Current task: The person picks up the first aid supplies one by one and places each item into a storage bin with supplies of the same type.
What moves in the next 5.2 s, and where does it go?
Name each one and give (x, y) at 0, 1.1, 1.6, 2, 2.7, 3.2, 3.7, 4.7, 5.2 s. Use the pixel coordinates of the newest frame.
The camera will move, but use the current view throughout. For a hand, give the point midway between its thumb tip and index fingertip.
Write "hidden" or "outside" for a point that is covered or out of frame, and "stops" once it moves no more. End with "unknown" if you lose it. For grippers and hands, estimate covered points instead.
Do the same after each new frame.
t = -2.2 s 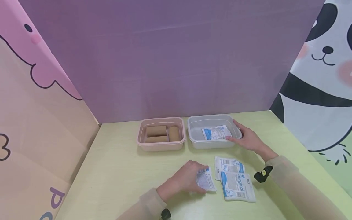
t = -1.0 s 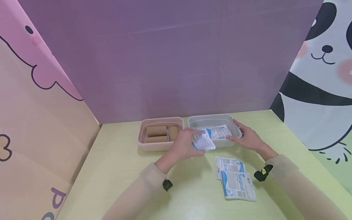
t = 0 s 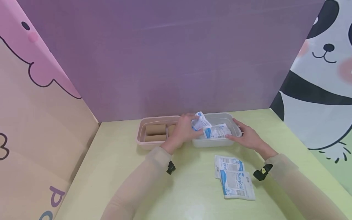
white and blue surgical packet: (200, 122) (211, 122) (212, 122) (212, 125) (213, 127) (209, 130) (206, 132) stops
left hand: (207, 123) (217, 121) (218, 121) (218, 122) (220, 124) (219, 124) (224, 122) (246, 146) (245, 152)

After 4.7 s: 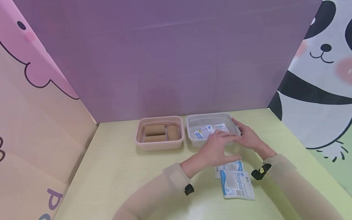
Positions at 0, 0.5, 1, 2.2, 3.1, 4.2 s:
white and blue surgical packet: (237, 184) (237, 184) (237, 184) (238, 185) (239, 184) (230, 157)
left hand: (245, 145) (244, 152) (244, 155) (247, 181) (244, 184) (233, 156)

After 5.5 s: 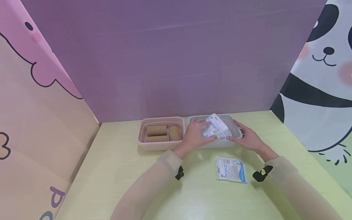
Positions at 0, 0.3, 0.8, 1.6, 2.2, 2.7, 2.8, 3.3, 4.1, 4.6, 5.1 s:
white and blue surgical packet: (214, 126) (213, 123) (213, 121) (216, 122) (217, 124) (218, 124) (218, 124) (218, 125) (218, 132) stops
left hand: (218, 128) (218, 126) (218, 123) (221, 125) (222, 126) (223, 126) (223, 126) (223, 128) (222, 129) (227, 126) (237, 135)

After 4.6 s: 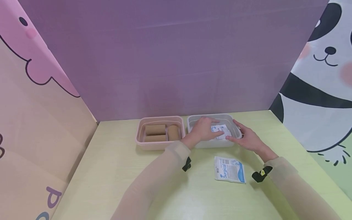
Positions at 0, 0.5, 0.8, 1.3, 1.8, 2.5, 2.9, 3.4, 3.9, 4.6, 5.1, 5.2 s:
white and blue surgical packet: (229, 170) (229, 170) (229, 170) (229, 170) (229, 170) (229, 170) (230, 170) (231, 171) (232, 172) (231, 168) (228, 159) (227, 157)
left hand: (227, 126) (237, 135) (240, 139) (243, 151) (243, 156) (242, 165) (242, 168) (242, 171) (240, 171) (238, 166) (235, 158) (234, 156)

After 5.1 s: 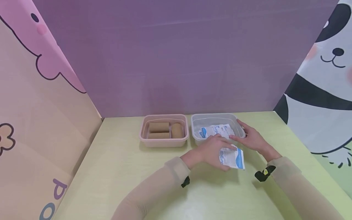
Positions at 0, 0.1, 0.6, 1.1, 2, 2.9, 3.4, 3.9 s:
white and blue surgical packet: (230, 158) (230, 156) (226, 147) (222, 135) (221, 127) stops
left hand: (238, 157) (237, 155) (233, 146) (229, 136) (227, 128) stops

